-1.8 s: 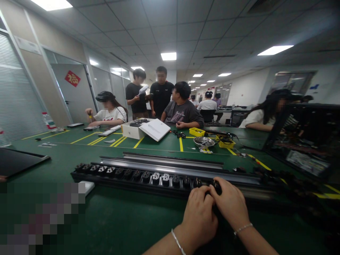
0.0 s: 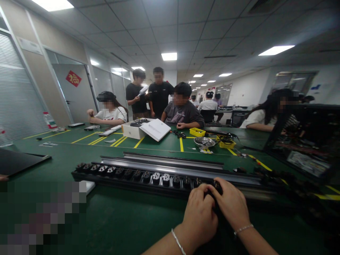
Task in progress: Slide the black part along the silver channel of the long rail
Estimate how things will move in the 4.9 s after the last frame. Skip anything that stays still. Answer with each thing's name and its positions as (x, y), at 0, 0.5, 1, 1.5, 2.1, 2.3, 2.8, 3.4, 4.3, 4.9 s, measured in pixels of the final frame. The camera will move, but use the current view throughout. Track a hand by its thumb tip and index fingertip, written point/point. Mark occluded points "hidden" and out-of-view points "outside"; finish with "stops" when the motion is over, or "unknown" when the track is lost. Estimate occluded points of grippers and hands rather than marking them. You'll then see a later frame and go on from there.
black socket module: (218, 187) (218, 187) (218, 186) (218, 187) (219, 186) (219, 186) (220, 186) (222, 186) (224, 187) (231, 186)
right hand: (210, 184)/(214, 181) (210, 185)/(214, 181) (212, 184)/(214, 181) (213, 185)/(215, 181) (215, 185)/(216, 180) (215, 185)/(216, 179) (217, 185)/(216, 179) (218, 185)/(220, 179) (224, 187)/(223, 176) (231, 187)/(230, 176)

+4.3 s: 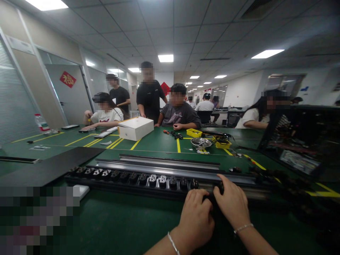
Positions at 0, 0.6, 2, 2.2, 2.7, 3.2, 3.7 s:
black socket module: (220, 188) (227, 187) (247, 187) (254, 186) (260, 187) (270, 190) (277, 191)
right hand: (220, 187)/(219, 176) (226, 187)/(226, 176) (246, 187)/(245, 177) (252, 187)/(252, 178) (257, 188)/(260, 180) (261, 188)/(267, 185) (268, 187)/(274, 187)

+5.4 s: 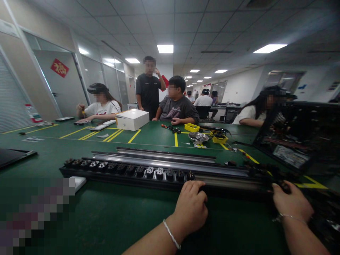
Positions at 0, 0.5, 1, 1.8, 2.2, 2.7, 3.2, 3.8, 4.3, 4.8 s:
black socket module: (191, 176) (191, 176) (191, 176) (193, 177) (194, 177) (195, 177) (196, 176) (197, 177) (202, 177) (204, 177)
left hand: (202, 204)/(207, 202) (202, 204)/(206, 203) (202, 203)/(208, 200) (179, 195)/(186, 177) (182, 199)/(187, 179) stops

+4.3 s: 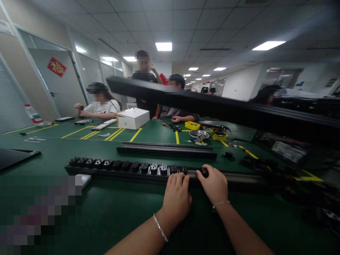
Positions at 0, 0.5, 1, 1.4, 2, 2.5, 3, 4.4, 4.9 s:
black socket module: (205, 172) (206, 172) (209, 172) (211, 172) (218, 172) (221, 172) (224, 172) (233, 173) (236, 174)
right hand: (200, 171)/(202, 169) (202, 171)/(204, 169) (205, 171)/(207, 168) (208, 172)/(209, 168) (215, 173)/(216, 167) (218, 173)/(219, 167) (221, 172)/(222, 167) (228, 173)/(230, 167) (231, 173)/(232, 168)

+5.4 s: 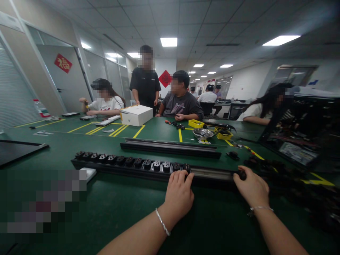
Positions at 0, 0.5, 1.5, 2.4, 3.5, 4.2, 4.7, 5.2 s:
black socket module: (242, 174) (247, 175) (256, 176) (265, 178) (276, 180) (283, 182) (289, 183) (289, 183)
right hand: (236, 173)/(238, 168) (241, 173)/(243, 168) (249, 174)/(252, 171) (257, 174)/(263, 174) (264, 175)/(274, 176) (271, 177)/(280, 178) (273, 178)/(284, 178) (275, 178)/(285, 179)

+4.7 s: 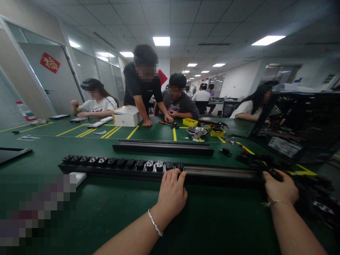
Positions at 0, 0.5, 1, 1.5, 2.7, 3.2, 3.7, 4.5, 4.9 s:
black socket module: (276, 175) (276, 175) (277, 174) (277, 172) (278, 173) (270, 170) (278, 169) hidden hidden
left hand: (182, 186)/(186, 172) (181, 187)/(186, 172) (182, 186)/(186, 172) (182, 187)/(186, 173) (181, 186)/(186, 172) (181, 186)/(186, 172) (181, 187)/(186, 172) (183, 187)/(186, 188) (184, 187)/(185, 187)
right hand: (262, 171)/(272, 171) (264, 171)/(273, 171) (265, 170)/(273, 169) (265, 170)/(271, 167) (265, 170)/(270, 169) (262, 170)/(267, 170) (272, 168)/(272, 167) (187, 167)/(188, 162) (178, 168)/(181, 163)

